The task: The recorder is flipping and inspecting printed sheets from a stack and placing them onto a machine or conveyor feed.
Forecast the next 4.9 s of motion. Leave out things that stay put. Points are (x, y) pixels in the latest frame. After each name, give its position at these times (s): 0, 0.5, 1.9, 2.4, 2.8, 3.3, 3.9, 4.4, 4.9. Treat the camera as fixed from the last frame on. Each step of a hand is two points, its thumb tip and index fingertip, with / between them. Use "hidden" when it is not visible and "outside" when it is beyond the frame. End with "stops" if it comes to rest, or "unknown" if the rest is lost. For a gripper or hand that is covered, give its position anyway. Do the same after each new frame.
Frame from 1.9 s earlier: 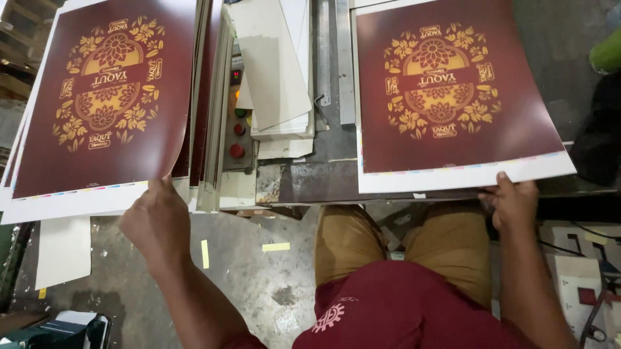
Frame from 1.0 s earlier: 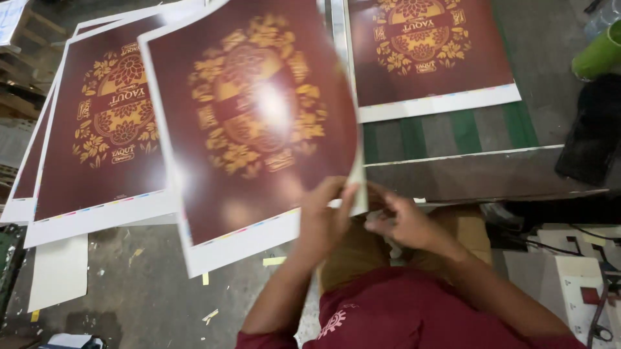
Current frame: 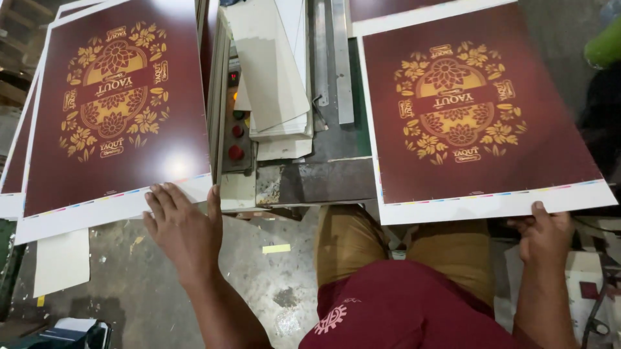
maroon and gold printed sheet: (464, 111) (440, 86) (447, 17) (447, 17) hidden hidden hidden hidden hidden
maroon and gold printed sheet: (116, 105) (103, 116) (297, 145) (442, 116) (429, 110) (436, 54) stops
maroon and gold printed sheet: hidden hidden (119, 111) (119, 111) (124, 121) (105, 117) (289, 112) (414, 103) (447, 111)
left hand: (213, 189)/(163, 184) (188, 181)/(187, 199) (345, 188)/(338, 170) (223, 196)/(188, 177) (196, 192)/(192, 184) (172, 189)/(171, 186) (394, 212)/(385, 191) (248, 187)/(226, 171) (224, 191)/(196, 175)
right hand: (534, 201)/(536, 192) (500, 164)/(502, 157) (435, 175)/(432, 169) (533, 196)/(533, 188) (511, 178)/(511, 169) (494, 145)/(495, 135) (401, 179)/(390, 179) (501, 179)/(506, 167) (542, 192)/(547, 183)

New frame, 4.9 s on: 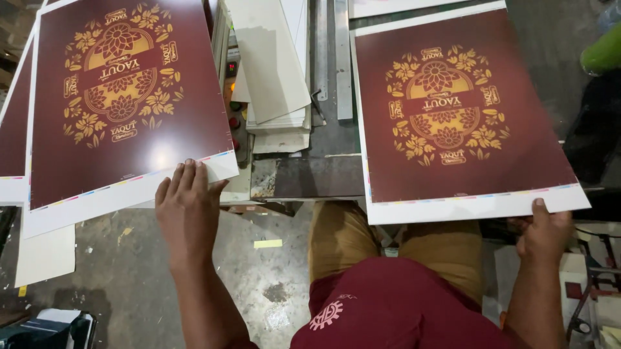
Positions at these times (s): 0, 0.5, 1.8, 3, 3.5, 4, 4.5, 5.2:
maroon and gold printed sheet: (451, 111) (439, 68) hidden hidden hidden hidden hidden hidden
maroon and gold printed sheet: (124, 92) (128, 98) (426, 81) (443, 52) (450, 12) (450, 12) hidden hidden
maroon and gold printed sheet: hidden hidden (270, 111) (170, 98) (238, 96) (358, 116) (448, 113) (435, 86)
maroon and gold printed sheet: hidden hidden (77, 159) (77, 159) (77, 159) (77, 159) (77, 159) (116, 101)
left hand: (226, 179)/(198, 161) (191, 163)/(181, 171) (311, 213)/(286, 158) (178, 209)/(164, 181) (281, 202)/(281, 175) (315, 206)/(310, 181) (247, 185)/(216, 164) (227, 182)/(219, 173)
right hand: (538, 197)/(544, 188) (506, 151)/(509, 142) (522, 171)/(539, 151) (515, 112)/(517, 106) (397, 173)/(393, 151) (464, 172)/(466, 163) (529, 205)/(532, 195) (490, 165)/(493, 158)

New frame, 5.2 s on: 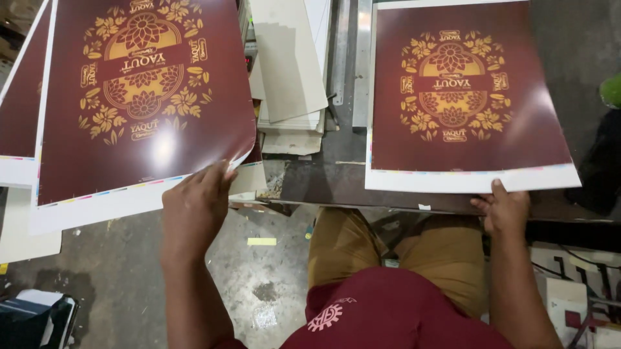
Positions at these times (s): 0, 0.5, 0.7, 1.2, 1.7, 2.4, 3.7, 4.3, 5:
maroon and gold printed sheet: (458, 95) (482, 21) (482, 21) (482, 21) (482, 21) hidden hidden hidden hidden
maroon and gold printed sheet: (144, 80) (123, 82) (152, 85) (352, 85) (467, 115) (456, 74) (440, 10) hidden hidden
maroon and gold printed sheet: hidden (163, 89) (163, 89) (163, 89) (163, 89) (169, 99) (478, 110) (472, 109) (483, 64)
maroon and gold printed sheet: hidden hidden hidden hidden hidden hidden (211, 90) (205, 89) (234, 108)
left hand: (235, 174)/(227, 164) (165, 177)/(166, 178) (209, 186)/(206, 182) (406, 212)/(408, 194) (260, 196)/(224, 162) (234, 195)/(225, 180) (269, 205)/(239, 164) (235, 176)/(232, 164) (281, 185)/(278, 173)
right hand: (496, 180)/(500, 173) (481, 135)/(480, 129) (440, 164)/(437, 154) (414, 194)/(415, 181) (513, 210)/(509, 204) (501, 161)/(496, 159) (536, 207)/(534, 199) (518, 201)/(516, 193) (474, 188)/(472, 176)

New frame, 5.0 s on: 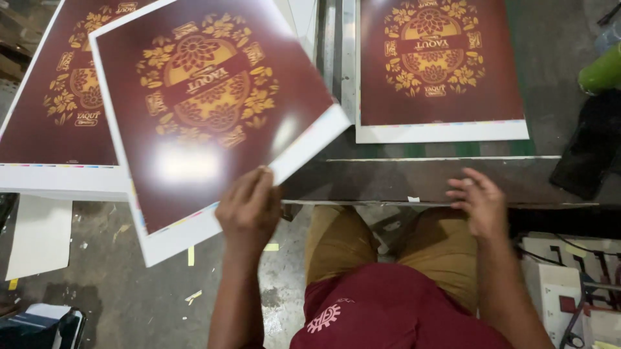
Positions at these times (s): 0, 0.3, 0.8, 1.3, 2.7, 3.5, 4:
maroon and gold printed sheet: (212, 102) (267, 116) (397, 118) (471, 149) (404, 96) hidden hidden
maroon and gold printed sheet: (70, 87) (70, 87) (70, 87) (70, 87) (155, 200) (466, 163) (453, 160)
left hand: (272, 182)/(269, 171) (352, 207)/(355, 186) (252, 181)/(240, 164) (195, 174)/(152, 163) (303, 198)/(299, 189) (315, 265)/(314, 256) (311, 270)/(312, 260)
right hand: (468, 182)/(466, 170) (381, 198)/(375, 178) (479, 198)/(483, 186) (547, 243)/(550, 233) (338, 224)/(338, 192) (529, 229)/(533, 213) (492, 212)/(498, 198)

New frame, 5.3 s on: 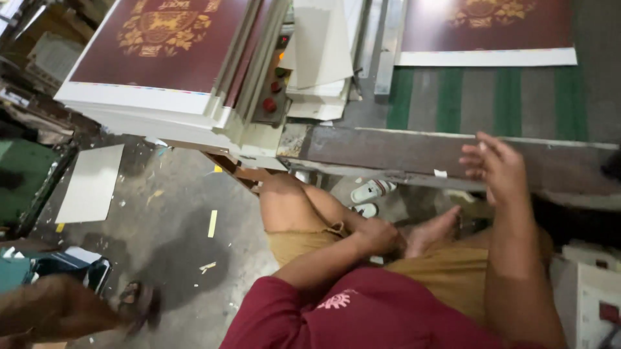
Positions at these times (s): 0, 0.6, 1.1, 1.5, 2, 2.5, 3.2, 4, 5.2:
maroon and gold printed sheet: (163, 29) (163, 29) (199, 30) (195, 18) (438, 10) (502, 11) outside outside hidden
maroon and gold printed sheet: hidden hidden hidden (188, 31) (188, 31) (188, 31) (206, 31) (480, 1) outside
maroon and gold printed sheet: hidden hidden hidden hidden hidden hidden hidden outside (240, 12)
left hand: (396, 249)/(389, 244) (230, 130)/(201, 122) (214, 125)/(207, 135) (213, 73)/(209, 82) (414, 117)/(413, 86) (235, 112)/(201, 105) (216, 110)/(210, 116) (289, 89)/(275, 75) (261, 103)/(251, 103)
right hand: (484, 150)/(479, 139) (431, 188)/(425, 177) (419, 193)/(413, 181) (394, 173)/(390, 156) (463, 131)/(468, 128) (537, 90)/(541, 84) (474, 64)/(479, 60) (509, 123)/(513, 116) (460, 105)/(460, 98)

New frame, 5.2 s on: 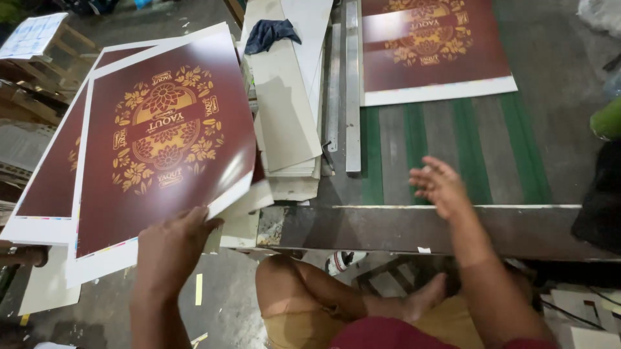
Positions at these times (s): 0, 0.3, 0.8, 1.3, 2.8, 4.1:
maroon and gold printed sheet: (167, 141) (190, 125) (409, 123) (445, 112) (401, 66) hidden
maroon and gold printed sheet: hidden (113, 228) (113, 228) (188, 152) (447, 153) (440, 90)
maroon and gold printed sheet: (53, 165) (53, 165) (53, 165) (53, 165) (53, 165) (204, 205)
left hand: (209, 219)/(197, 221) (246, 202)/(243, 185) (299, 223)/(282, 197) (217, 221)/(216, 205) (197, 227)/(152, 220) (298, 248)/(292, 253)
right hand: (427, 169)/(426, 158) (364, 209)/(357, 189) (474, 210)/(476, 200) (506, 185)/(504, 178) (531, 245)/(538, 227) (406, 237)/(402, 221)

